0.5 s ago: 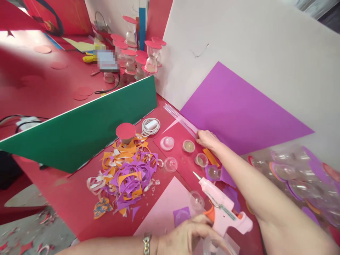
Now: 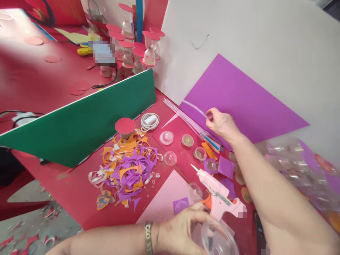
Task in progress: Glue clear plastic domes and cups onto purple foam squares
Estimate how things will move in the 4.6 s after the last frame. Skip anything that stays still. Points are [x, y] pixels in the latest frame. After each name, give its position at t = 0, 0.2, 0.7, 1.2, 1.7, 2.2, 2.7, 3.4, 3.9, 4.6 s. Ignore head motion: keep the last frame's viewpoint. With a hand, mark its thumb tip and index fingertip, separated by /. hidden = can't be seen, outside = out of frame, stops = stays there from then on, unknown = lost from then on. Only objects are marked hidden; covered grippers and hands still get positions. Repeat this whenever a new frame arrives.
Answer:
pink hot glue gun: [219, 194] [218, 193] [234, 211] [241, 223] [242, 223] [241, 223] [242, 228] [249, 237] [249, 231] [244, 217]
clear plastic cup: [218, 246] [218, 245] outside outside outside outside outside outside outside outside
long translucent glue stick: [198, 110] [264, 115] outside outside outside outside outside outside outside hidden
right hand: [208, 122]/[206, 118] [251, 126]/[253, 122] outside outside outside outside outside outside outside/[244, 244] outside

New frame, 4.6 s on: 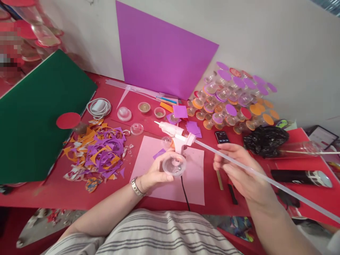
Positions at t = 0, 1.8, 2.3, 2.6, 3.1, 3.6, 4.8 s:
pink hot glue gun: [177, 135] [205, 155] [203, 163] [202, 168] [204, 168] [204, 166] [205, 163]
clear plastic cup: [174, 165] [171, 152] [166, 145] [167, 146] stops
long translucent glue stick: [263, 177] [257, 201] [254, 208] [252, 212] [257, 207] [256, 202] [258, 198]
left hand: [174, 184]/[182, 164] [175, 161]/[174, 146] [170, 151]/[165, 141] [169, 152]/[165, 140] [169, 154]/[166, 141] stops
right hand: [220, 163]/[218, 151] [196, 167]/[195, 162] unknown

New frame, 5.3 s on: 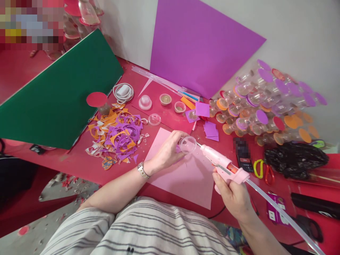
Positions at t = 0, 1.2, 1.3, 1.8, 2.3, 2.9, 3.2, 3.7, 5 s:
long translucent glue stick: [285, 215] [286, 216] [286, 216] [284, 215] [281, 215] [285, 216] [286, 215] [289, 214] [293, 215]
left hand: [186, 151]/[189, 140] [186, 152]/[191, 142] [186, 153]/[191, 143] [188, 156]/[191, 147] [189, 155]/[192, 145] [189, 155]/[190, 141] [188, 155]/[190, 144] [193, 156]/[190, 144] [189, 145]/[191, 137]

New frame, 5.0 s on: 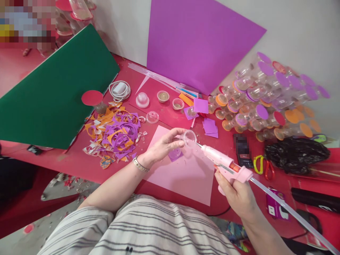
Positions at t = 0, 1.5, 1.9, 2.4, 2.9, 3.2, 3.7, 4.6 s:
long translucent glue stick: [292, 211] [293, 209] [296, 204] [297, 210] [297, 208] [297, 208] [294, 209] [314, 225]
left hand: [186, 143]/[189, 135] [187, 150]/[188, 135] [187, 148]/[190, 135] [186, 144]/[187, 132] stops
right hand: [214, 176]/[211, 173] [214, 171]/[210, 172] [216, 168]/[212, 174] [217, 171]/[214, 179] [216, 172]/[210, 172] stops

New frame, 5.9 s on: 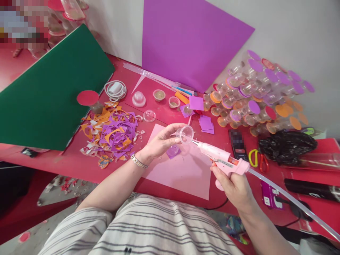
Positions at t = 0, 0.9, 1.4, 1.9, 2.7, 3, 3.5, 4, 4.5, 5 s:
pink hot glue gun: [222, 159] [223, 156] [228, 151] [221, 138] [208, 130] [205, 127] [208, 129] [207, 130] [207, 130] [211, 133]
clear plastic cup: [185, 135] [186, 135] [185, 134] [199, 161] [199, 164] [196, 159] [195, 160] [195, 164] stops
long translucent glue stick: [293, 201] [294, 200] [292, 202] [263, 187] [241, 171] [245, 167] [274, 192] [276, 192] [274, 195] [265, 197]
left hand: [183, 140]/[185, 128] [183, 142]/[186, 129] [183, 140]/[185, 127] [191, 164]/[198, 156] [191, 167]/[198, 157] [190, 162]/[197, 154] [189, 163]/[195, 155] [186, 170]/[192, 157] stops
right hand: [211, 166]/[208, 172] [212, 165]/[210, 165] [214, 158]/[209, 156] [212, 145]/[204, 142] [204, 141]/[193, 147] [217, 152]/[203, 139] [236, 156]/[237, 152] [235, 158]/[234, 154] [232, 159]/[232, 157] [225, 155]/[228, 150]

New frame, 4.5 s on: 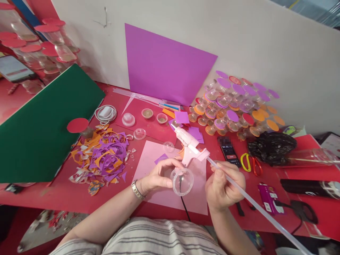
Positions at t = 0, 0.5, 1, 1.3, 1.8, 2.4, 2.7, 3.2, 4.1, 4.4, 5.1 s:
pink hot glue gun: [190, 145] [194, 148] [196, 150] [203, 144] [221, 175] [217, 180] [217, 178] [219, 173] [220, 169] [220, 169] hidden
clear plastic cup: [182, 181] [183, 182] [184, 184] [182, 178] [174, 152] [174, 152] [173, 152] [173, 153] [176, 155] [177, 157] [176, 153]
long translucent glue stick: [256, 205] [250, 207] [244, 210] [253, 202] [280, 220] [279, 211] [278, 209] [280, 205] [280, 203] [280, 202] hidden
left hand: [173, 190]/[181, 173] [174, 188]/[182, 174] [174, 187]/[185, 175] [175, 181]/[185, 172] [171, 160]/[171, 145] [173, 161]/[168, 147] [173, 161]/[167, 147] [173, 162]/[167, 147] [173, 165]/[172, 150] [174, 166]/[174, 151] [172, 161]/[173, 146]
right hand: [217, 171]/[217, 169] [211, 168]/[213, 162] [191, 166]/[180, 164] [200, 155]/[190, 153] [218, 190]/[207, 181] [214, 192]/[205, 189] [213, 191]/[205, 187] [214, 188]/[207, 183] [214, 181]/[208, 184] [214, 181]/[209, 184] unknown

